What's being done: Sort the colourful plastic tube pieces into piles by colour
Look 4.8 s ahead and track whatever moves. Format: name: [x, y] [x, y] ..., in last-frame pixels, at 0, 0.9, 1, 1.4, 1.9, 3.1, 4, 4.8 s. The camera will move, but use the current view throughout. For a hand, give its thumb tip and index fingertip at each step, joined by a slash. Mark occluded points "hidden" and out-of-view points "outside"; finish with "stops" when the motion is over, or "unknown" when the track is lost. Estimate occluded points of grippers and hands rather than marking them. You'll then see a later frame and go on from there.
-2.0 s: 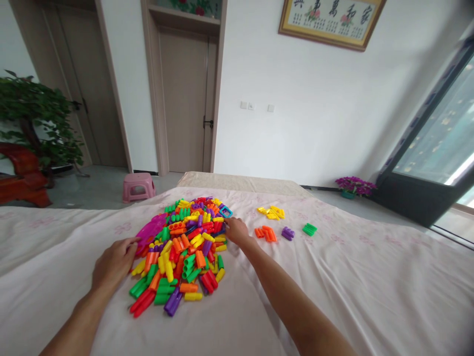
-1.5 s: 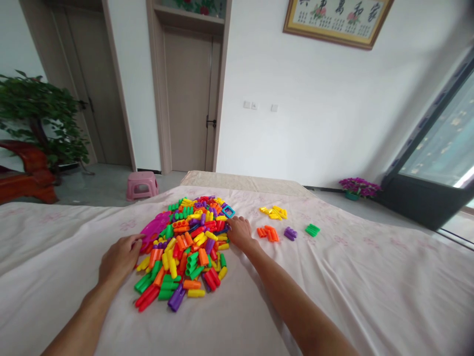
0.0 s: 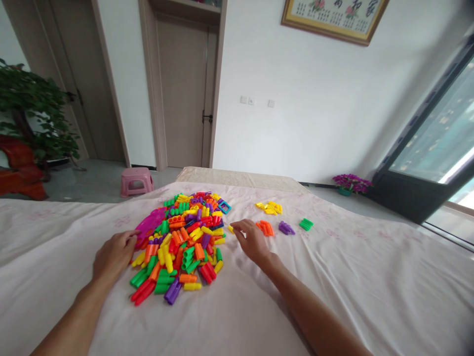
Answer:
small purple tube piece: hidden [268, 215] [278, 217] [284, 224] [289, 228] stops
single red tube: hidden hidden hidden hidden hidden [262, 220] hidden [309, 236]
right hand: [236, 230]/[230, 226] [271, 216]/[267, 212] [282, 217]/[279, 214] [287, 222]/[285, 219] [223, 242]/[220, 241] [263, 221]/[262, 217] [312, 236]/[316, 231] [306, 228]/[313, 224]

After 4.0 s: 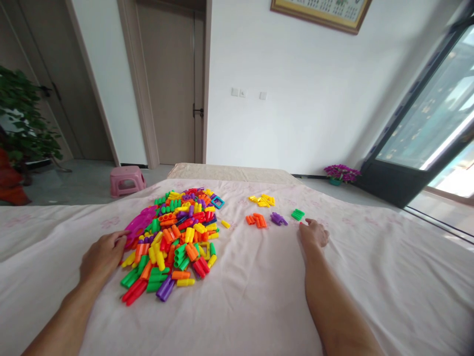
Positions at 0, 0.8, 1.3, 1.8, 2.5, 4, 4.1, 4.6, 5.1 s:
right hand: [303, 225]/[307, 220] [298, 218]/[304, 213] [299, 224]/[296, 215] [280, 223]/[277, 216] [263, 226]/[258, 213] [221, 224]/[214, 215] [219, 225]/[211, 218] [220, 217]/[217, 214] [218, 214]/[218, 207]

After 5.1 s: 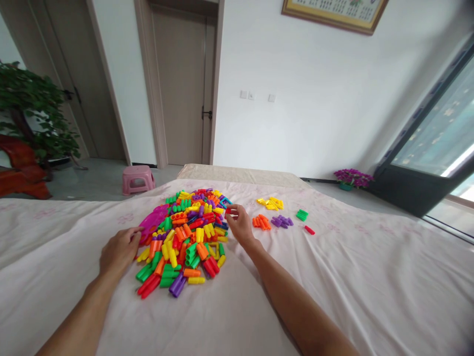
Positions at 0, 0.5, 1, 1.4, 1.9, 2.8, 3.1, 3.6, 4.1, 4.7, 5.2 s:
small red tube piece: [233, 212] [298, 214] [304, 225] [311, 238] [311, 238] hidden hidden hidden hidden hidden hidden
red double tube piece: [211, 267] [211, 267] [211, 267] [210, 263] [236, 241] [309, 230] [309, 232] stops
orange double tube piece: [202, 251] [202, 251] [202, 251] [202, 251] [202, 251] [202, 251] [202, 251] [202, 251] [200, 253] [246, 224] hidden
right hand: [227, 215]/[227, 209] [297, 216]/[297, 208] [303, 224]/[300, 218] [206, 271]/[211, 256] [233, 246]/[231, 233] [308, 232]/[308, 226] [308, 233]/[309, 226] [273, 229]/[267, 223] [196, 263]/[197, 250] [244, 227]/[244, 222] [228, 231]/[225, 226]

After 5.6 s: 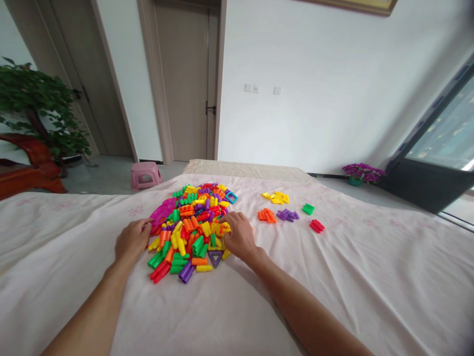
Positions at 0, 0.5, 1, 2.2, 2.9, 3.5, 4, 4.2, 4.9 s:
orange double tube piece: [224, 221] [246, 227] hidden hidden hidden hidden hidden hidden hidden
orange double tube piece: hidden hidden [233, 214] hidden [260, 253] stops
yellow tube piece: hidden hidden hidden [224, 227] [275, 196] hidden hidden hidden hidden
orange multi-tube block: hidden hidden hidden hidden [222, 228] [222, 228] [233, 220] [260, 212] [261, 213]
right hand: [228, 232]/[219, 224] [208, 235]/[202, 226] [228, 217]/[231, 211] [222, 233]/[219, 224] [274, 198]/[275, 195] [237, 217]/[236, 219] [239, 221]/[239, 219] [264, 211]/[263, 211] [247, 219]/[243, 216]

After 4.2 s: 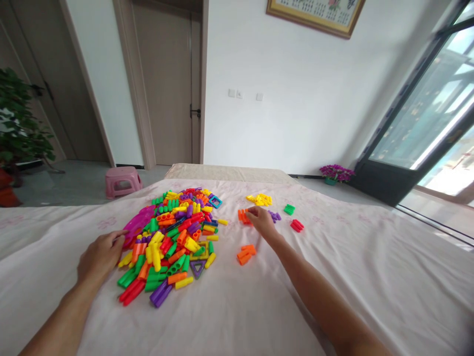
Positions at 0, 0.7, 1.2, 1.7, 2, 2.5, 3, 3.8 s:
single yellow tube: hidden hidden hidden hidden [212, 226] [211, 227] [256, 191] [243, 193]
right hand: [247, 214]/[246, 214] [231, 223]/[227, 220] [212, 226]/[211, 222] [215, 224]/[213, 217] [223, 223]/[218, 220] [213, 229]/[215, 229] [259, 196]/[258, 195] [231, 221]/[231, 219]

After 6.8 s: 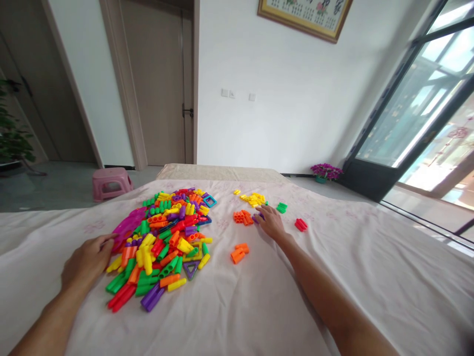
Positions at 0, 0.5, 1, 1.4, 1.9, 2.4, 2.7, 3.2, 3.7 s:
orange double tube piece: hidden hidden hidden hidden [219, 255] [229, 250] [233, 254] stops
small red-orange tube: hidden hidden hidden hidden hidden hidden hidden [212, 223] [241, 223]
right hand: [258, 215]/[257, 210] [246, 228]/[243, 229] [232, 241]/[225, 240] [194, 238]/[191, 236] [228, 226]/[223, 227] [226, 260]/[222, 257] [213, 231]/[211, 234] [210, 227]/[211, 226] [250, 224]/[245, 223]

